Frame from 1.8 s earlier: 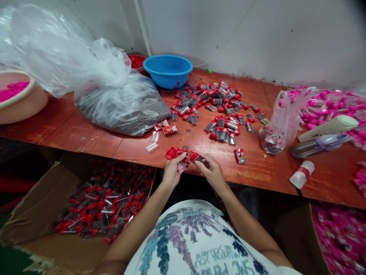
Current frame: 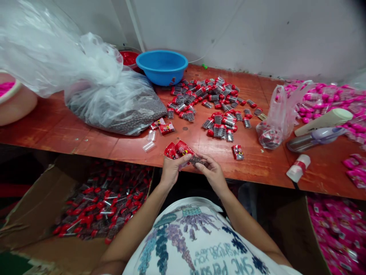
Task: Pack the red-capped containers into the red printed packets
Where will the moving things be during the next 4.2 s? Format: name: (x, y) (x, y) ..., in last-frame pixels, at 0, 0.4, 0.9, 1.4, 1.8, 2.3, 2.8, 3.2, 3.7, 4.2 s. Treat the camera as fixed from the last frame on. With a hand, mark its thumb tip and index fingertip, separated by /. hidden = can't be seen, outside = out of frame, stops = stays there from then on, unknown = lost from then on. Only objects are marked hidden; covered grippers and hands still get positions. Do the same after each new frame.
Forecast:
stack of red printed packets: (175, 151) (180, 153) (190, 160) (184, 155) (176, 155) (174, 153) (174, 153) (174, 153) (176, 149) (177, 151)
red-capped container: (190, 154) (193, 154) (222, 152) (232, 155) stops
red-capped container: (216, 131) (216, 131) (216, 131) (216, 131) (216, 131) (192, 154) (192, 157) (194, 155) stops
left hand: (192, 157)/(188, 153) (195, 159)/(192, 152) (199, 160)/(195, 153) (195, 155)/(191, 151) (184, 147)/(181, 148) (180, 145)/(179, 146) (180, 145)/(178, 146) (184, 145)/(182, 147) (191, 152)/(187, 150) (192, 156)/(188, 145)
right hand: (197, 164)/(197, 155) (200, 163)/(200, 152) (226, 157)/(226, 155) (196, 156)/(193, 148) (220, 132)/(226, 125) (194, 160)/(194, 149) (193, 163)/(191, 152) (194, 162)/(193, 151) (194, 162)/(195, 153) (198, 163)/(196, 154)

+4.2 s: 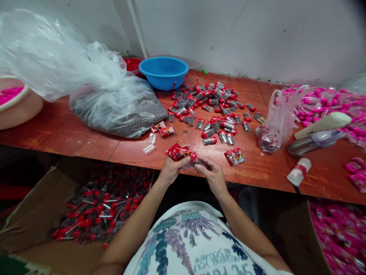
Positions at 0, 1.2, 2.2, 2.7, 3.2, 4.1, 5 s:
stack of red printed packets: (176, 154) (181, 155) (183, 154) (183, 154) (182, 155) (185, 155) (180, 157)
left hand: (191, 158)/(188, 147) (197, 161)/(191, 155) (197, 161)/(191, 153) (199, 159)/(194, 154) (197, 160)/(193, 156) (198, 162)/(195, 161) (195, 162)/(190, 163)
right hand: (197, 166)/(196, 157) (201, 166)/(200, 153) (204, 163)/(205, 156) (202, 164)/(204, 158) (202, 166)/(204, 160) (202, 165)/(203, 159) (196, 170)/(198, 156)

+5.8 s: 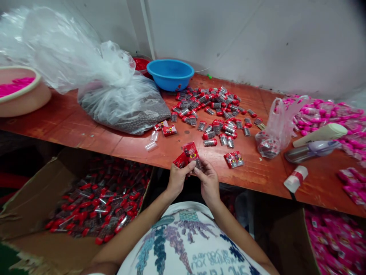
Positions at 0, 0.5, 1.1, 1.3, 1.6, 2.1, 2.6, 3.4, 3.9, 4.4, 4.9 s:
left hand: (195, 163)/(191, 167) (191, 160)/(185, 163) (194, 163)/(186, 164) (193, 162)/(188, 162) (195, 162)/(191, 161) (197, 163)/(191, 154) (197, 165)/(189, 150) (199, 167)/(194, 168) stops

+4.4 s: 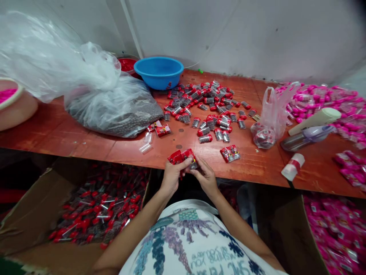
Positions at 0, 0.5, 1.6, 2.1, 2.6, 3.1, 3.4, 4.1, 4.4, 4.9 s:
stack of red printed packets: (177, 158) (180, 158) (183, 163) (173, 162) (168, 155) (168, 156) (170, 156) (170, 151) (171, 153) (173, 154)
red-capped container: (192, 159) (193, 159) (221, 157) stops
red-capped container: (205, 139) (205, 139) (205, 139) (205, 139) (205, 139) (200, 140) (189, 156) (186, 156) (183, 156) (186, 158)
left hand: (191, 159)/(187, 163) (193, 159)/(189, 164) (189, 159)/(189, 155) (177, 159)/(177, 158) (179, 155)/(176, 153) (175, 151)/(173, 150) (177, 151)/(175, 149) (182, 154)/(180, 150) (185, 158)/(183, 157) (187, 162)/(185, 150)
right hand: (193, 170)/(195, 156) (193, 170)/(196, 156) (238, 185)/(230, 171) unknown

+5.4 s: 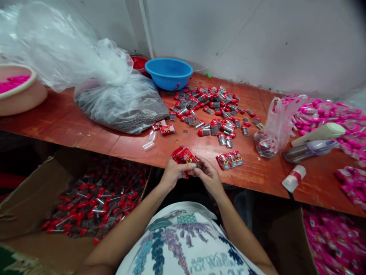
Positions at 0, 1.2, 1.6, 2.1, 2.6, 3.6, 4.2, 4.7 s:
stack of red printed packets: (182, 156) (189, 163) (181, 159) (175, 158) (176, 157) (175, 157) (176, 152) (177, 156)
red-capped container: (192, 159) (248, 161) stops
red-capped container: (222, 139) (222, 139) (221, 137) (195, 154) (193, 158) (191, 160) (187, 159) (187, 160)
left hand: (194, 164)/(191, 158) (199, 161)/(195, 159) (189, 153)/(186, 152) (179, 150)/(178, 149) (182, 150)/(181, 150) (184, 151)/(182, 151) (189, 158)/(183, 149) (190, 159)/(184, 148)
right hand: (196, 169)/(195, 156) (201, 164)/(201, 155) (216, 142)/(216, 138) (200, 156)/(197, 151) (198, 161)/(195, 156) (197, 163)/(193, 158) (196, 166)/(192, 158) (197, 167)/(194, 158)

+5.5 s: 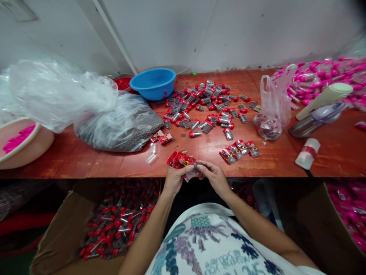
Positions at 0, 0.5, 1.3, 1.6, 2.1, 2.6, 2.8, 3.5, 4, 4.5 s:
stack of red printed packets: (179, 162) (180, 162) (184, 165) (189, 166) (189, 164) (183, 162) (183, 162) (179, 162) (181, 166) (179, 165)
red-capped container: (190, 163) (189, 162) (190, 164) (191, 163) (212, 157) stops
red-capped container: (228, 134) (228, 134) (228, 134) (228, 134) (228, 134) (228, 134) (227, 134) (197, 155) (201, 152) (196, 164)
left hand: (193, 166)/(186, 154) (192, 162)/(189, 159) (197, 165)/(194, 162) (201, 167)/(200, 165) (197, 161)/(194, 155) (191, 159)/(190, 158) (192, 162)/(189, 159) (190, 160)/(186, 158) (188, 160)/(186, 159) (187, 158)/(185, 158)
right hand: (199, 167)/(195, 162) (200, 167)/(199, 158) (201, 170)/(197, 161) (202, 169)/(202, 164) (204, 169)/(203, 159) (212, 148)/(212, 145) (225, 135)/(228, 133) (193, 162)/(197, 153) (197, 157)/(199, 155) (195, 168)/(194, 165)

